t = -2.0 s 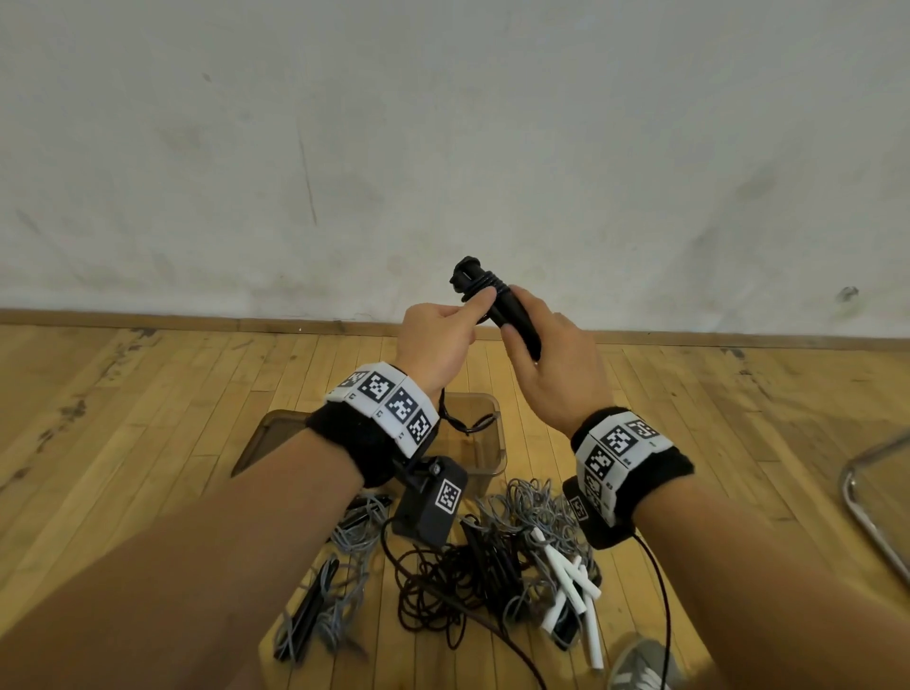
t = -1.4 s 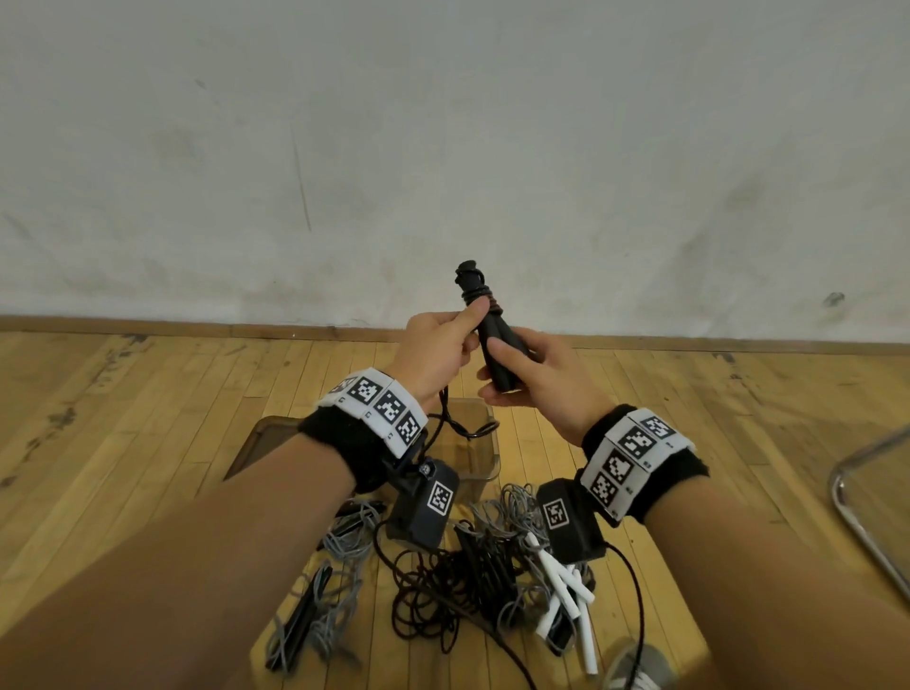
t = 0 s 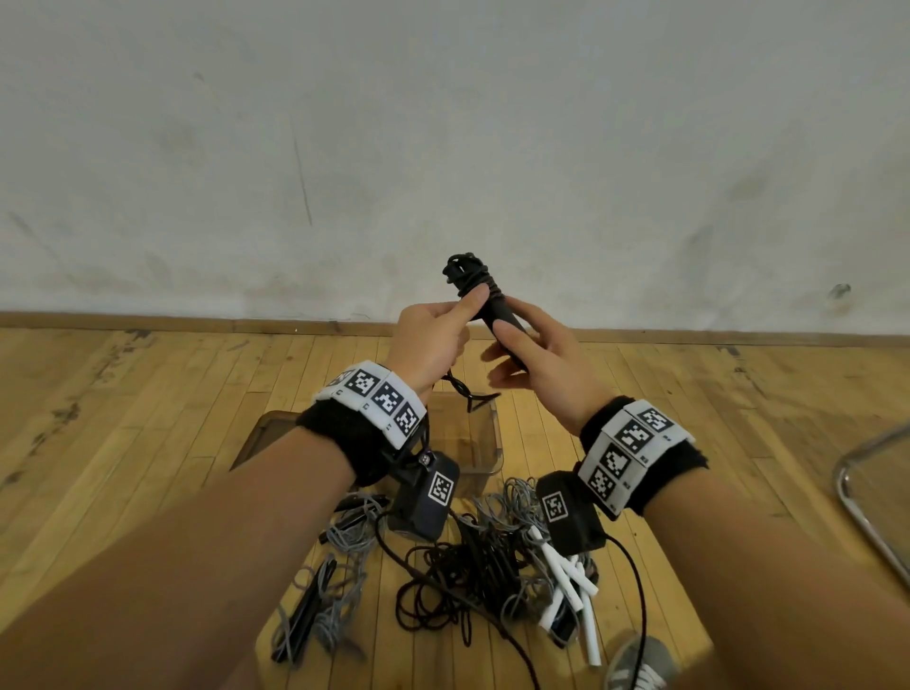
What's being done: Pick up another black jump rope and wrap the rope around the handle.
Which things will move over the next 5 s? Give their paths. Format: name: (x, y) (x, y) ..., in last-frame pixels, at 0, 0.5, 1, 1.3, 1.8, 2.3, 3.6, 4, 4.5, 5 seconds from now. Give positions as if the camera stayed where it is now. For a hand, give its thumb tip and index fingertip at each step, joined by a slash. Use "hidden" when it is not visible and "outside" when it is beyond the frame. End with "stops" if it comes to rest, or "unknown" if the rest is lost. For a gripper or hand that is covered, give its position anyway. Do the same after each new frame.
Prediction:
black jump rope: (491, 309) (505, 311) (502, 313) (504, 307) (503, 311) (502, 314) (493, 315) (503, 309) (524, 304) (487, 310)
left hand: (482, 287)/(493, 316) (484, 313)/(491, 331) (485, 295)/(484, 332) (487, 314)/(492, 337) (498, 317)/(495, 348) (492, 303)/(483, 346) (493, 302)/(484, 345) (494, 303)/(481, 351) (489, 330)/(501, 323) (487, 304)/(491, 338)
right hand: (497, 326)/(499, 297) (495, 341)/(525, 294) (496, 336)/(509, 303) (508, 339)/(507, 291) (511, 326)/(509, 293) (493, 341)/(518, 290) (495, 342)/(493, 294) (494, 345)/(498, 316) (517, 338)/(535, 293) (516, 327)/(502, 291)

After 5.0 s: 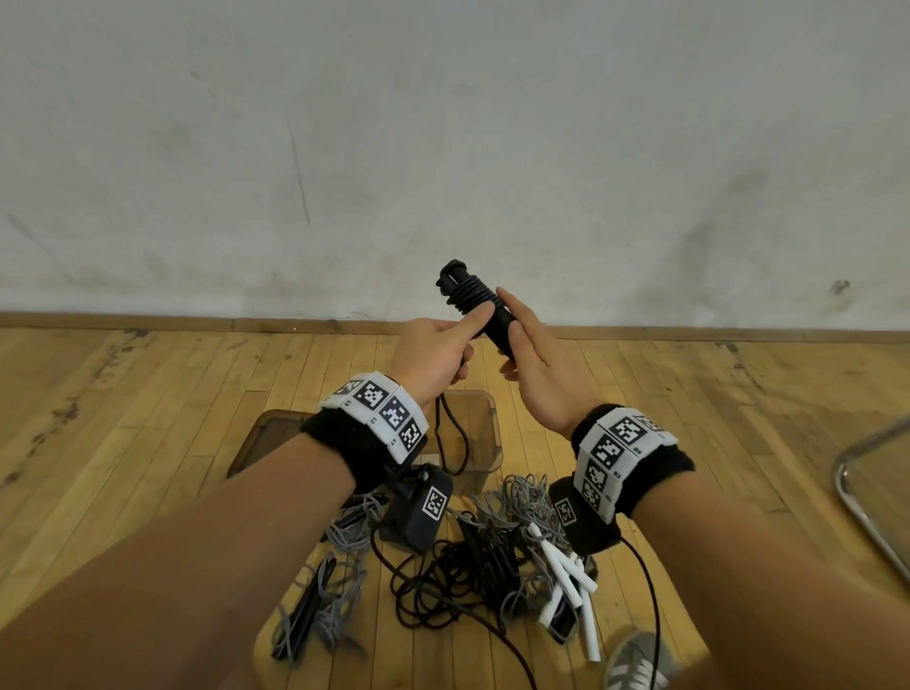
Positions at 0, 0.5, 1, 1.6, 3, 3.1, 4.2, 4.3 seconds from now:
black jump rope: (485, 307) (490, 303) (503, 308) (512, 305) (506, 300) (509, 300) (490, 299) (490, 301)
left hand: (485, 302)/(488, 335) (490, 306)/(490, 340) (484, 329)/(497, 331) (482, 326)/(502, 328) (484, 314)/(494, 316) (484, 313)/(495, 319) (489, 292)/(492, 345) (490, 292)/(482, 353)
right hand: (514, 324)/(500, 288) (491, 325)/(481, 314) (493, 332)/(505, 294) (507, 340)/(528, 298) (502, 332)/(529, 278) (505, 333)/(530, 277) (492, 318)/(485, 307) (494, 320)/(478, 316)

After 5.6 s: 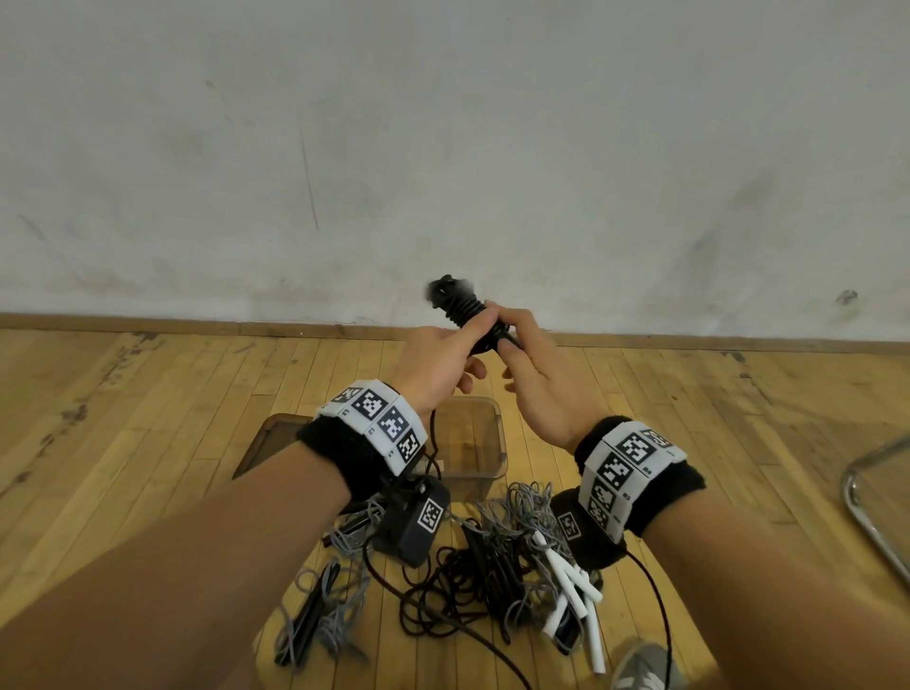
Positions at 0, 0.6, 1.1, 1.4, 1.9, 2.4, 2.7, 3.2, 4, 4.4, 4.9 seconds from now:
black jump rope: (473, 313) (510, 321) (522, 317) (512, 320) (500, 310) (493, 317) (508, 311) (518, 315) (491, 315) (501, 317) (517, 317)
left hand: (490, 303)/(494, 347) (493, 315)/(507, 342) (494, 331)/(506, 322) (494, 309)/(507, 336) (481, 305)/(493, 325) (495, 314)/(501, 339) (495, 305)/(495, 342) (497, 327)/(502, 340) (490, 299)/(492, 335) (490, 303)/(492, 336) (493, 332)/(492, 343)
right hand: (504, 340)/(489, 309) (505, 354)/(517, 315) (516, 349)/(523, 316) (505, 359)/(524, 305) (532, 316)/(514, 299) (497, 349)/(523, 296) (502, 346)/(511, 303) (515, 348)/(535, 289) (509, 338)/(501, 295) (509, 341)/(505, 328) (518, 348)/(527, 300)

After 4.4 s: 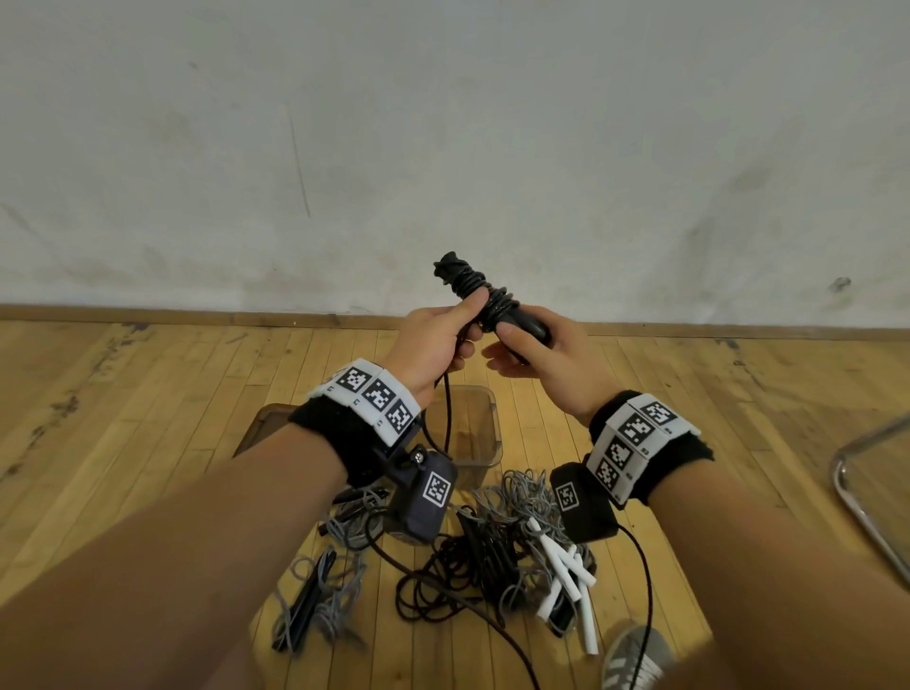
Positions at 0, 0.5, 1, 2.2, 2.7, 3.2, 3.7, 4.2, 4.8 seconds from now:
left hand: (482, 290)/(485, 323) (486, 319)/(485, 330) (481, 289)/(486, 321) (475, 301)/(475, 323) (493, 296)/(492, 315) (491, 299)/(489, 325) (486, 302)/(488, 322) (484, 311)/(481, 326) (476, 293)/(482, 329)
right hand: (502, 328)/(499, 315) (511, 335)/(521, 287) (512, 341)/(519, 288) (491, 333)/(522, 280) (491, 343)/(517, 290) (486, 345)/(507, 304) (482, 338)/(503, 297) (490, 340)/(504, 286) (488, 328)/(486, 279)

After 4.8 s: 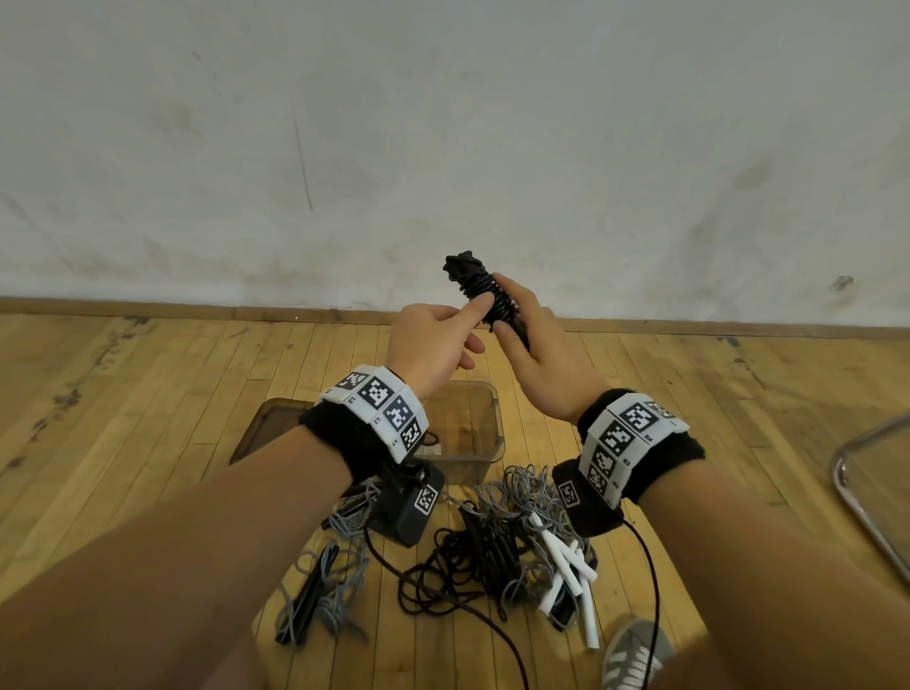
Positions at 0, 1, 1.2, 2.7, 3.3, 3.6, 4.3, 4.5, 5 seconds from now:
black jump rope: (489, 297) (510, 304) (508, 297) (514, 298) (500, 308) (496, 293) (513, 300) (516, 299) (499, 298)
left hand: (484, 287)/(489, 323) (482, 306)/(484, 326) (483, 299)/(492, 320) (491, 295)/(494, 315) (487, 289)/(484, 319) (480, 299)/(485, 318) (498, 300)/(501, 325) (503, 311)/(508, 327) (500, 297)/(496, 323)
right hand: (495, 323)/(494, 274) (510, 334)/(527, 276) (510, 329)/(526, 271) (504, 335)/(536, 293) (537, 294)/(507, 298) (514, 308)/(517, 280) (506, 324)/(518, 286) (512, 330)/(519, 285) (511, 330)/(514, 274)

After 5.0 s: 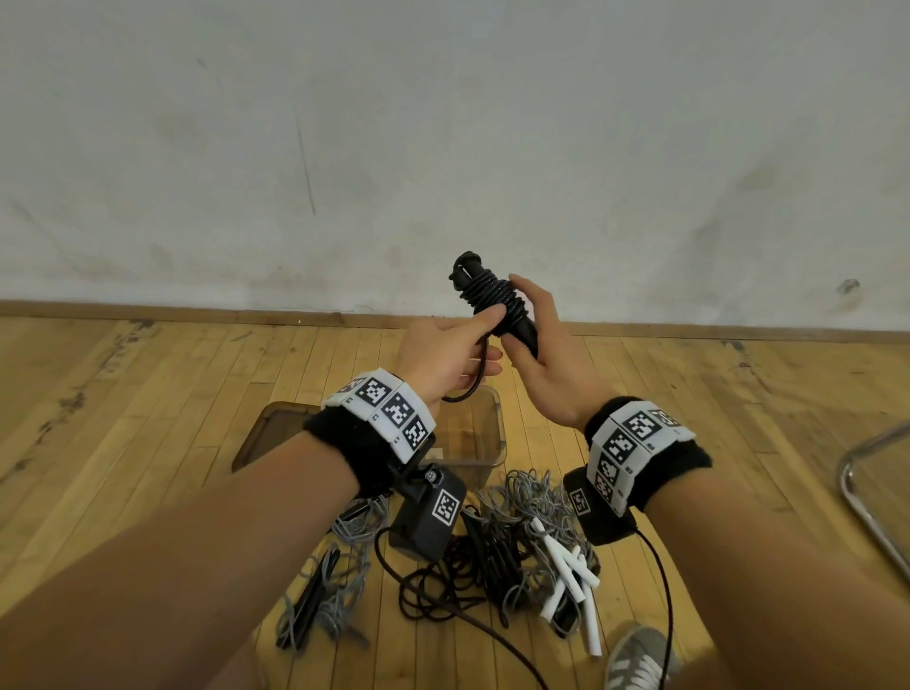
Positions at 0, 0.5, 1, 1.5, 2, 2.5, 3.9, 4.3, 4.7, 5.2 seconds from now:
black jump rope: (499, 303) (496, 301) (518, 307) (517, 316) (519, 314) (518, 319) (502, 342) (508, 337) (502, 340) (500, 344)
left hand: (500, 301)/(497, 328) (498, 300)/(501, 329) (502, 335)/(496, 323) (485, 306)/(476, 325) (508, 325)/(503, 324) (503, 328)/(504, 324) (491, 332)/(483, 329) (500, 334)/(490, 325) (501, 337)/(488, 328) (496, 338)/(482, 335)
right hand: (511, 335)/(515, 278) (500, 333)/(505, 303) (508, 332)/(532, 289) (508, 354)/(541, 314) (507, 355)/(521, 279) (513, 315)/(522, 286) (506, 339)/(503, 311) (508, 329)/(506, 309) (512, 325)/(503, 312) (502, 333)/(501, 328)

